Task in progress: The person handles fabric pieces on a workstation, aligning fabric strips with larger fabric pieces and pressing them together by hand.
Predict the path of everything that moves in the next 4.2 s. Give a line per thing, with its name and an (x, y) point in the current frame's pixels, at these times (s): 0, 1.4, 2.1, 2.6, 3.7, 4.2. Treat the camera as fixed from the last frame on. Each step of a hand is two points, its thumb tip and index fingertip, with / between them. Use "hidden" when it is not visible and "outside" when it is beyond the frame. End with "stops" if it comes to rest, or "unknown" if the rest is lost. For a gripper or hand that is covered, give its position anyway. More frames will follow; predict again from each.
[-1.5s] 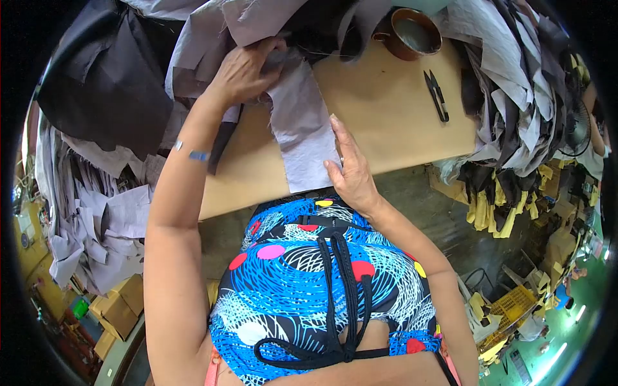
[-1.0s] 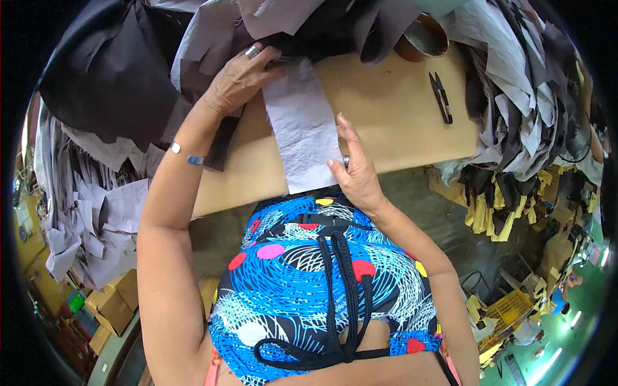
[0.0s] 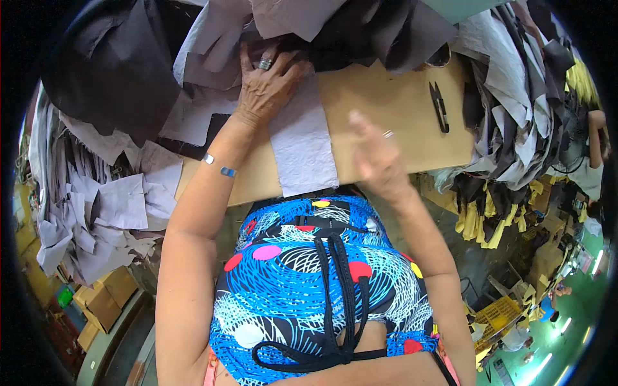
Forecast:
left hand: (296, 75)/(304, 63) (289, 78)/(301, 50) stops
right hand: (358, 147)/(354, 118) (326, 83)/(310, 72) (327, 86)/(313, 78) (339, 116)/(322, 111) (449, 69)/(440, 60) (337, 125)/(317, 118)

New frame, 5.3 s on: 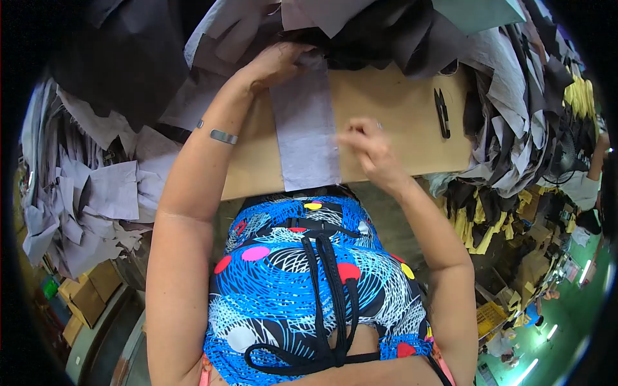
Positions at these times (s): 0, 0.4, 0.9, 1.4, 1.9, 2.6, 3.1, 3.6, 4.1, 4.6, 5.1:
lilac and dark brown fabric garment with strips: (314, 39) (318, 28) (316, 2) outside (316, 8) (314, 65) (323, 64) (301, 68) (274, 65) (288, 1) outside
left hand: (301, 71)/(316, 47) (301, 71)/(310, 48) (324, 54)/(320, 29) outside (353, 30)/(373, 7) (342, 99)/(340, 53) (292, 115)/(274, 68) (173, 107)/(167, 88) (194, 92)/(190, 56) unknown
right hand: (357, 148)/(336, 138) (352, 138)/(335, 125) outside (358, 65)/(387, 8) (437, 37)/outside (322, 46)/(283, 3) unknown

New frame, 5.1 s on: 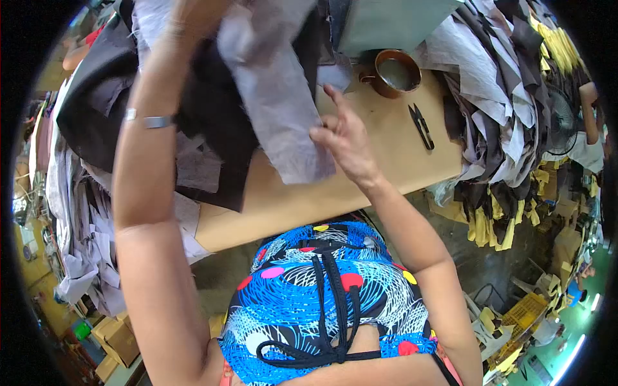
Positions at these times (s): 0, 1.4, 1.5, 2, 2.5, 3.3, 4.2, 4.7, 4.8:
lilac and dark brown fabric garment with strips: (246, 72) (262, 85) (269, 85) (280, 98) (274, 86) (274, 97) (259, 90) stops
left hand: outside (268, 123)/(268, 124) (267, 139)/(266, 142) (322, 156)/(336, 144) (304, 107)/(302, 102) (292, 132)/(297, 120) (282, 101)/(281, 84) (269, 103)/(271, 85) (271, 105)/(274, 87)
right hand: (312, 136)/(324, 90) (333, 92)/(334, 77) (333, 78)/(322, 68) (358, 130)/(371, 113) (329, 172)/(342, 127) (346, 153)/(369, 107) (323, 168)/(327, 138) (316, 162)/(309, 139) (310, 155)/(297, 131)

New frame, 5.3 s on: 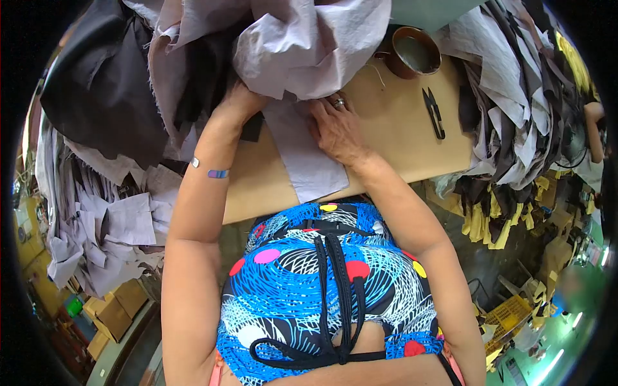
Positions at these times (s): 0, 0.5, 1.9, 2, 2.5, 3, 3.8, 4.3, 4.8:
lilac and dark brown fabric garment with strips: (270, 58) (268, 49) (265, 53) (262, 55) (259, 62) stops
left hand: (284, 73)/(284, 42) (309, 97)/(348, 95) (234, 43)/(274, 34) (244, 50)/(273, 37) (289, 77)/(285, 70) (282, 75)/(280, 68) (285, 68)/(277, 50) stops
right hand: (314, 120)/(306, 102) (309, 127)/(300, 108) (438, 74)/(427, 59) (431, 80)/(421, 68) (310, 100)/(304, 83) (314, 99)/(299, 81) (320, 102)/(311, 96) (335, 123)/(323, 118) (360, 124)/(345, 117)

